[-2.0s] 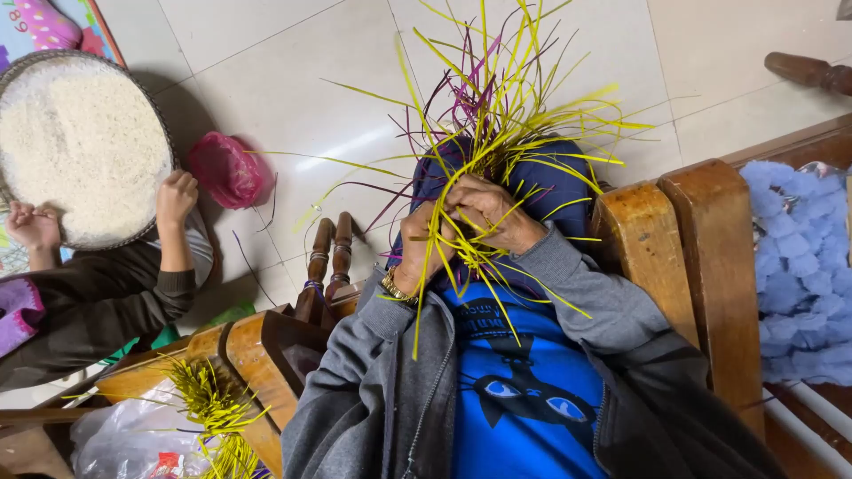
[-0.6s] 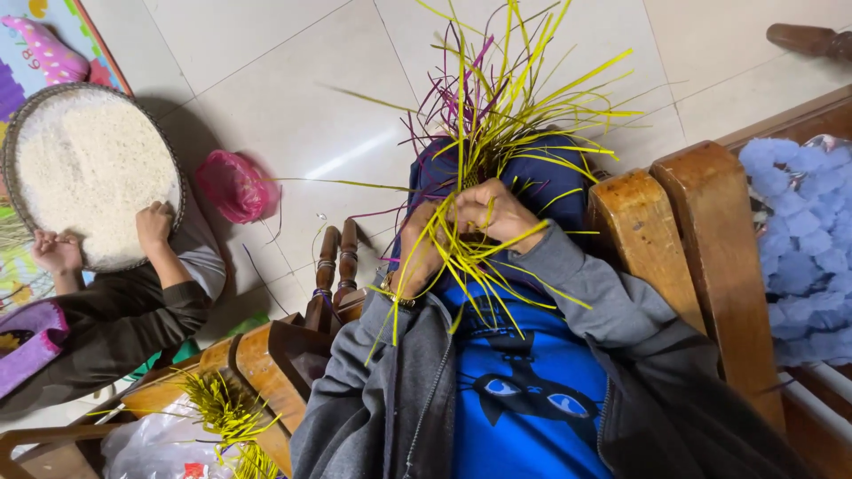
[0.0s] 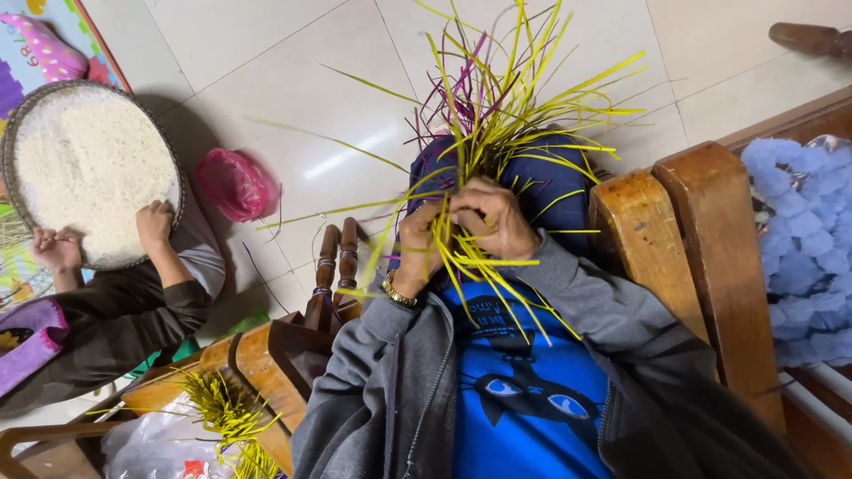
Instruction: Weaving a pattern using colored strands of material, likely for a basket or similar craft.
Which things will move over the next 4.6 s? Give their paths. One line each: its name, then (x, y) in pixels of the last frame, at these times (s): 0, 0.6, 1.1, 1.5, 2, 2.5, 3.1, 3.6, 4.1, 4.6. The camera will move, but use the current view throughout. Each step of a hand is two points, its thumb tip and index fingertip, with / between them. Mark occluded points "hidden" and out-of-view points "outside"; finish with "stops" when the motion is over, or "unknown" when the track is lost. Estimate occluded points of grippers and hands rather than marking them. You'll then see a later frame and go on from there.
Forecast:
yellow and purple woven piece with loose strands: (477, 173) (471, 183) (474, 186) (470, 185) (468, 195) (470, 186) (469, 179) (465, 185) (462, 169) (463, 171)
left hand: (453, 216)/(453, 213) (455, 217)/(454, 226) (443, 232)/(440, 237) (454, 223)/(447, 229) (450, 224)/(451, 221) (470, 212)/(462, 213) (453, 218)/(456, 197) (445, 218)/(434, 228) (439, 220)/(445, 214) (435, 210)/(439, 214)
right hand: (451, 211)/(444, 208) (467, 230)/(468, 231) (441, 245)/(429, 248) (453, 225)/(447, 220) (460, 270)/(467, 269) (457, 220)/(456, 214) (450, 218)/(451, 212) (437, 257)/(425, 250) (426, 210)/(433, 208) (444, 220)/(439, 225)

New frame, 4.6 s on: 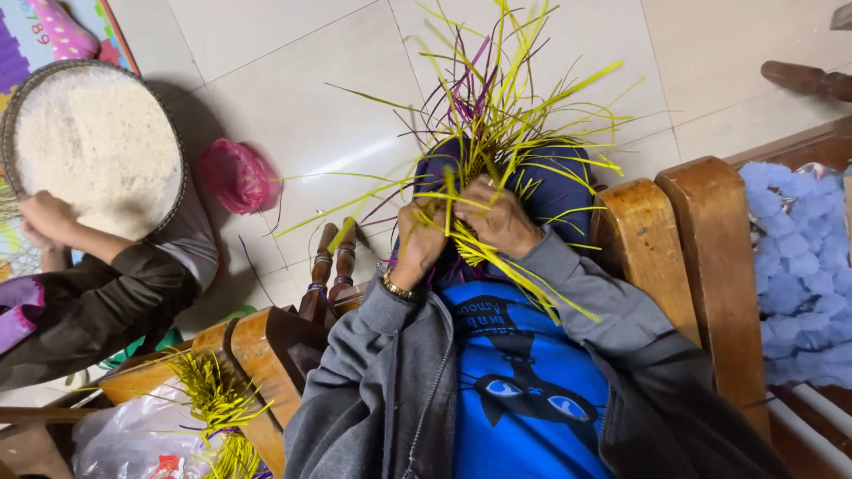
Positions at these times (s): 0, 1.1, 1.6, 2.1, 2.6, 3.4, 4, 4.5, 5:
left hand: (445, 203)/(448, 207) (459, 207)/(460, 206) (458, 204)/(463, 200) (466, 203)/(469, 191) (463, 197)/(466, 194) (456, 207)/(448, 209) (438, 224)/(444, 228) (448, 208)/(452, 212) (460, 202)/(468, 204)
right hand: (456, 210)/(451, 215) (474, 203)/(468, 206) (466, 193)/(466, 193) (468, 198)/(467, 193) (472, 199)/(470, 191) (472, 255)/(467, 256) (455, 211)/(455, 214) (455, 201)/(441, 199) (455, 192)/(455, 199)

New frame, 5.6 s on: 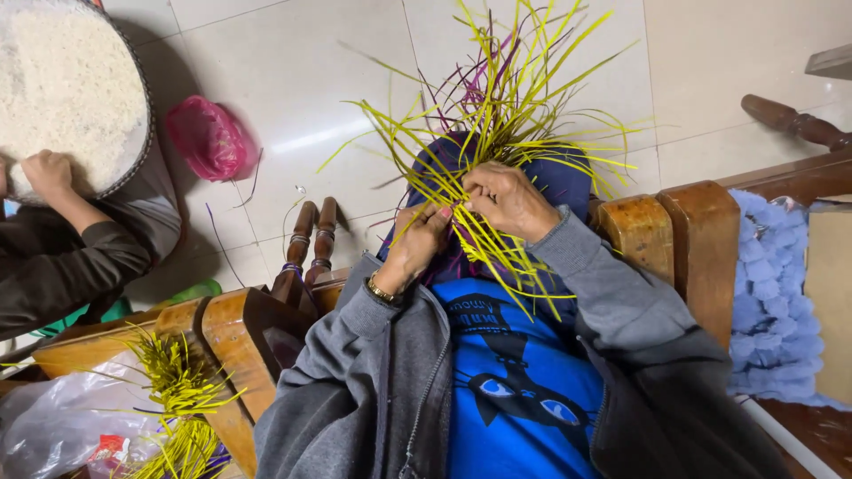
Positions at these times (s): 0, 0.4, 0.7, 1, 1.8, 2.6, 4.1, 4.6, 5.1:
left hand: (450, 211)/(451, 228) (447, 215)/(451, 218) (449, 214)/(454, 211) (454, 216)/(460, 219) (453, 209)/(457, 214) (457, 207)/(462, 213) (460, 205)/(458, 219) (465, 212)/(464, 221) (468, 211)/(460, 224)
right hand: (469, 199)/(465, 190) (459, 200)/(453, 213) (448, 211)/(448, 205) (461, 210)/(460, 214) (464, 210)/(453, 217) (469, 211)/(468, 218) (473, 200)/(466, 201) (462, 191)/(467, 197) (468, 196)/(463, 201)

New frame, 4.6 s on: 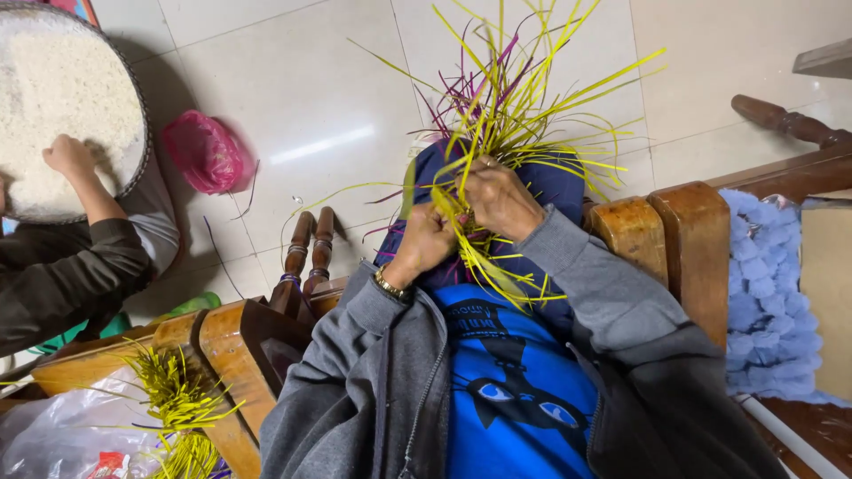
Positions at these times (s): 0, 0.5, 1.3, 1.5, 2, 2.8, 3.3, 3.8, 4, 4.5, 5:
yellow and purple woven piece with loose strands: (482, 154) (485, 157) (479, 175) (479, 176) (480, 183) (487, 172) (473, 161) (428, 192) (420, 203) (401, 193) (414, 199)
left hand: (460, 217)/(459, 226) (462, 216)/(454, 229) (438, 214)/(440, 222) (437, 214)/(441, 221) (429, 224)/(434, 230) (451, 218)/(450, 217) (445, 225)/(447, 229) (403, 241)/(409, 244) (391, 244)/(399, 249) (381, 246)/(385, 252) (410, 229)/(403, 238)
right hand: (455, 197)/(460, 202) (460, 201)/(456, 206) (466, 260)/(467, 237) (466, 258)/(469, 239) (467, 254)/(473, 240) (453, 219)/(445, 214) (449, 199)/(444, 195) (415, 259)/(401, 262) (408, 289)/(401, 294) (405, 229)/(395, 216) (411, 259)/(418, 264)

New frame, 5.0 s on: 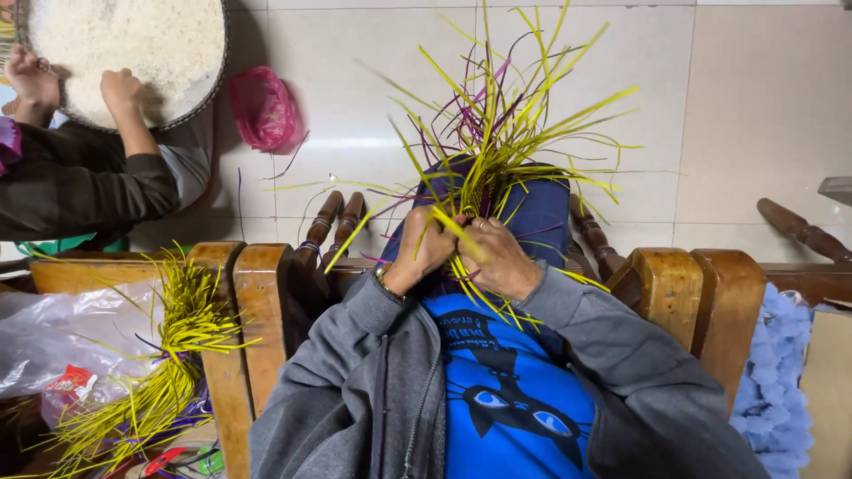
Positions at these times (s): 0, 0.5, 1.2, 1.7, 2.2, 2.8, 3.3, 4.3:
yellow and purple woven piece with loose strands: (477, 192) (469, 197) (444, 199) (438, 195) (459, 195) (479, 189) stops
left hand: (462, 219)/(452, 226) (435, 230)/(435, 221) (433, 220)/(435, 221) (434, 214)/(428, 219) (428, 227)/(433, 231) (469, 228)/(464, 217) (457, 226)/(457, 221) (448, 212)/(450, 217)
right hand: (459, 246)/(464, 252) (463, 253)/(464, 251) (439, 301)/(444, 235) (439, 286)/(439, 231) (459, 278)/(472, 254) (472, 221)/(469, 217) (461, 218)/(456, 213) (455, 221)/(459, 226)

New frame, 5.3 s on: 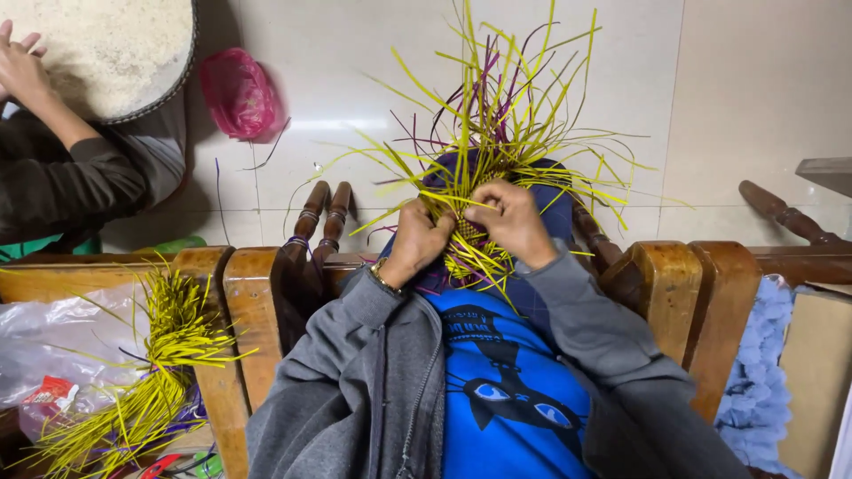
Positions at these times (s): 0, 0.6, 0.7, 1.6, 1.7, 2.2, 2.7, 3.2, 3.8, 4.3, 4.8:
left hand: (449, 212)/(444, 216) (457, 231)/(457, 223) (465, 226)/(458, 219) (454, 219)/(456, 217) (456, 213)/(451, 217) (431, 225)/(435, 230) (432, 233)/(437, 233) (434, 236)/(438, 231) (433, 227)/(437, 221) (435, 228)/(443, 223) (438, 220)/(444, 227)
right hand: (463, 209)/(471, 203) (464, 201)/(466, 204) (457, 203)/(455, 204) (470, 246)/(462, 245) (463, 242)/(465, 247) (444, 227)/(437, 219) (454, 232)/(433, 223) (431, 235)/(428, 229) (447, 215)/(434, 211) (453, 227)/(441, 232) (454, 231)/(444, 238)

